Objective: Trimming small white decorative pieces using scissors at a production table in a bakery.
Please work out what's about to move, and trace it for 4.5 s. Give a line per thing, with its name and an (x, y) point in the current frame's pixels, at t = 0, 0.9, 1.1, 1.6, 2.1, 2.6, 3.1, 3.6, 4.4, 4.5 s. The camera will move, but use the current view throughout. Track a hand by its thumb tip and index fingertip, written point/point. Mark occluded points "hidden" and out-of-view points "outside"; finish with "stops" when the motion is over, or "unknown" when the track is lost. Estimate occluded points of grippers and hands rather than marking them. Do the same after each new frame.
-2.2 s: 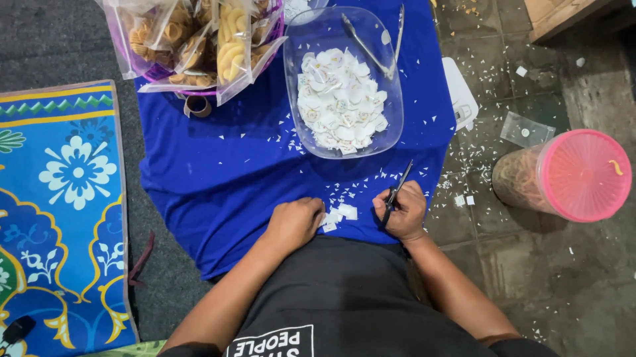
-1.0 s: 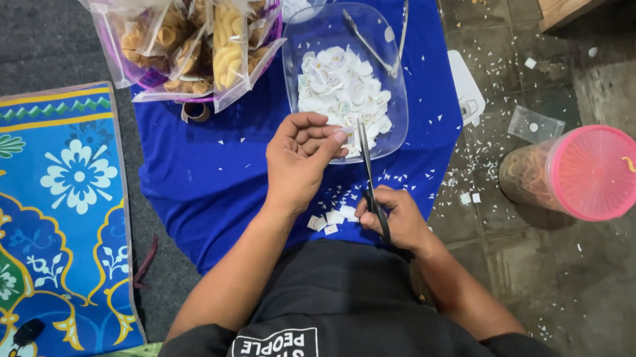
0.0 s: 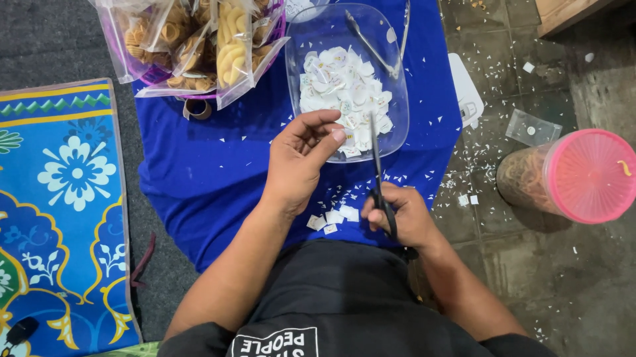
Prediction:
black-handled scissors: (379, 180) (422, 124) (420, 136) (384, 179) (387, 181) (386, 182) (386, 182) (387, 177) (374, 183) (374, 183)
small white square label: (346, 137) (325, 122) (335, 123) (350, 132) (352, 136) (351, 135) (349, 131) (340, 125) stops
left hand: (343, 135)/(335, 114) (322, 123)/(331, 107) (335, 123)/(339, 106) (347, 131)/(339, 112) (349, 136)/(341, 119) (349, 136)/(343, 122) (349, 130)/(345, 109) (340, 125)/(335, 115) stops
right hand: (366, 217)/(365, 218) (403, 143)/(411, 158) (396, 158)/(410, 168) (378, 223)/(385, 221) (391, 227)/(389, 222) (389, 229)/(393, 227) (385, 227)/(397, 228) (380, 217)/(387, 217) (366, 222)/(378, 222) (364, 219)/(380, 221)

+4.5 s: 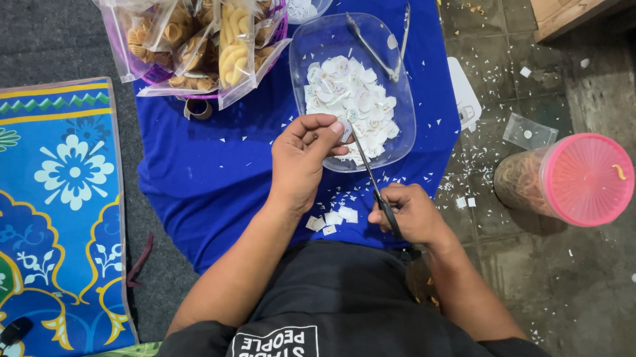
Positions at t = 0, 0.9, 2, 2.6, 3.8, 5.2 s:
black-handled scissors: (375, 184) (373, 181) (372, 184) (372, 184) (415, 179) (403, 195)
left hand: (338, 126)/(333, 119) (329, 125)/(333, 115) (343, 130)/(336, 116) (343, 132)/(333, 119) (348, 117)/(345, 106) (338, 207)/(343, 193)
right hand: (365, 220)/(380, 223) (363, 217)/(375, 223) (359, 222)/(363, 215) (361, 221)/(371, 224) (386, 200)/(388, 203) (379, 198)/(385, 202)

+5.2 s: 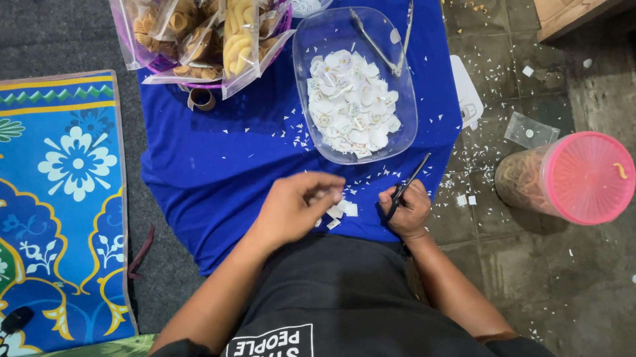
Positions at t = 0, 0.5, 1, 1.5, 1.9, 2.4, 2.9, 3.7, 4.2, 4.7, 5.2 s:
black-handled scissors: (403, 188) (404, 188) (404, 188) (375, 190) (367, 193) stops
small white square label: hidden (349, 150) (345, 151) (338, 141) (339, 139) (339, 143) (340, 144) (341, 139) (339, 139) stops
left hand: (339, 197)/(344, 184) (339, 150)/(341, 141) (347, 156)/(343, 142) (342, 144)/(340, 135) (343, 144)/(338, 138) (343, 148)/(341, 135) (344, 150)/(341, 137) (335, 140)/(333, 121) (336, 142)/(331, 126) (333, 141)/(330, 119) (335, 144)/(332, 116)
right hand: (379, 191)/(386, 195) (379, 192)/(385, 197) (379, 192)/(385, 196) (356, 209)/(365, 212) (359, 230)/(359, 222) (359, 231)/(364, 225) (359, 228)/(368, 226) (360, 227)/(365, 224) (359, 226)/(366, 225) stops

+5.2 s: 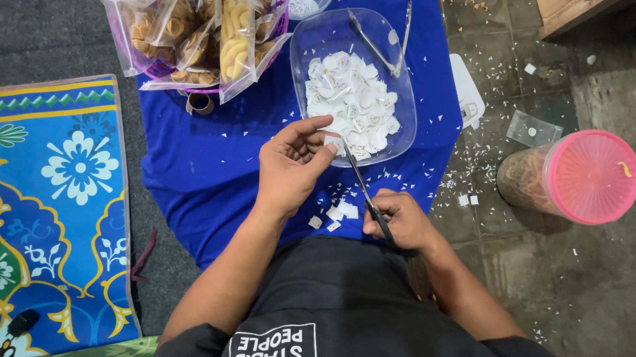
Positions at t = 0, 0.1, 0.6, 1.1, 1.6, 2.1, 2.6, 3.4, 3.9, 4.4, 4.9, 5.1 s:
black-handled scissors: (366, 194) (365, 195) (368, 192) (368, 196) (368, 195) (405, 190) (404, 196) (387, 196) (368, 196) stops
small white square label: (348, 210) (348, 210) (348, 210) (348, 210) (348, 210) (348, 210) (351, 211) (360, 165) (343, 145) stops
left hand: (334, 148)/(330, 119) (332, 147)/(328, 120) (329, 142)/(324, 121) (336, 142)/(335, 126) (338, 144)/(334, 129) (349, 142)/(349, 134) (345, 217)/(349, 208) (358, 171)/(357, 160) (339, 149)/(341, 136) (340, 149)/(341, 138) (338, 151)/(340, 129) (338, 151)/(340, 128)
right hand: (359, 232)/(370, 230) (358, 230)/(370, 228) (361, 227)/(370, 227) (364, 231)/(370, 228) (361, 231)/(370, 228) (376, 205)/(383, 204) (377, 202)/(384, 204) (368, 219)/(371, 212) (361, 234)/(358, 226) (359, 234)/(363, 231) stops

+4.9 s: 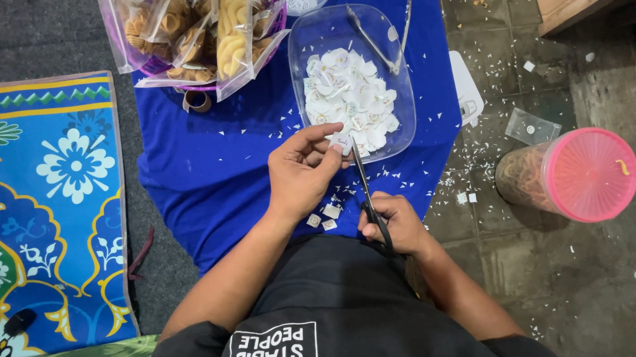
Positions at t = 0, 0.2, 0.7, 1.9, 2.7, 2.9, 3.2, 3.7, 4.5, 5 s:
black-handled scissors: (367, 194) (366, 194) (367, 192) (369, 192) (368, 190) (370, 188) (368, 192) (368, 192) (472, 223) (483, 211)
small white square label: (341, 143) (340, 143) (335, 142) (340, 140) (334, 141) (338, 139) (341, 141) (340, 141) (323, 131) (320, 124)
left hand: (336, 150)/(338, 127) (336, 150)/(339, 126) (332, 147)/(329, 130) (339, 143)/(327, 141) (335, 143)/(334, 129) (334, 140)/(328, 135) (337, 140)/(326, 139) (337, 140)/(326, 141) (317, 130)/(317, 123) (315, 122)/(307, 119)
right hand: (360, 234)/(362, 229) (358, 232)/(362, 229) (358, 228)/(365, 226) (360, 227)/(368, 226) (360, 228)/(368, 226) (359, 225)/(364, 223) (360, 229)/(364, 223) (359, 230)/(366, 227) (410, 257)/(392, 229) (469, 289)/(437, 275)

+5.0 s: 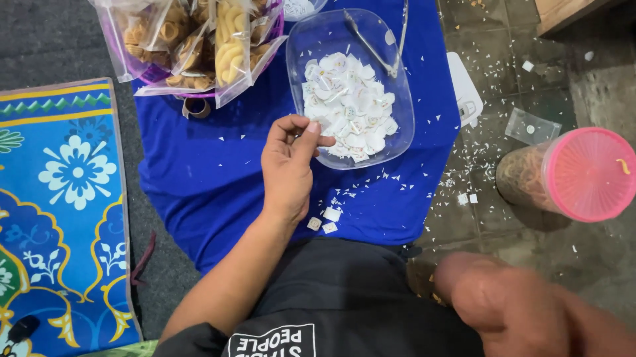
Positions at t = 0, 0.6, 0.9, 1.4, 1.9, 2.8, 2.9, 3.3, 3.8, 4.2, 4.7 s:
black-handled scissors: (482, 213) (494, 199) (499, 192) (376, 185) (370, 189) (370, 191) (370, 191) (369, 186) (369, 186) (420, 176) (432, 175)
small white square label: (318, 128) (324, 132) (329, 136) (347, 138) (342, 137) (341, 137) (341, 138) (333, 133) (333, 132) hidden hidden
left hand: (313, 126)/(306, 122) (320, 131)/(317, 122) (328, 137)/(327, 121) (342, 137)/(335, 133) (339, 136)/(330, 132) (339, 136)/(330, 132) (337, 136)/(329, 130) (328, 133)/(328, 125) (331, 130)/(325, 125) (343, 157)/(340, 151) (319, 224)/(322, 215)
right hand: (470, 291)/(437, 277) (480, 273)/(434, 255) (432, 247)/(410, 228) (362, 219)/(365, 217) (360, 224)/(370, 227) (361, 229)/(371, 229) (361, 228)/(372, 230) (359, 222)/(369, 226) (357, 216)/(360, 219) (387, 189)/(391, 192) (402, 178)/(401, 184)

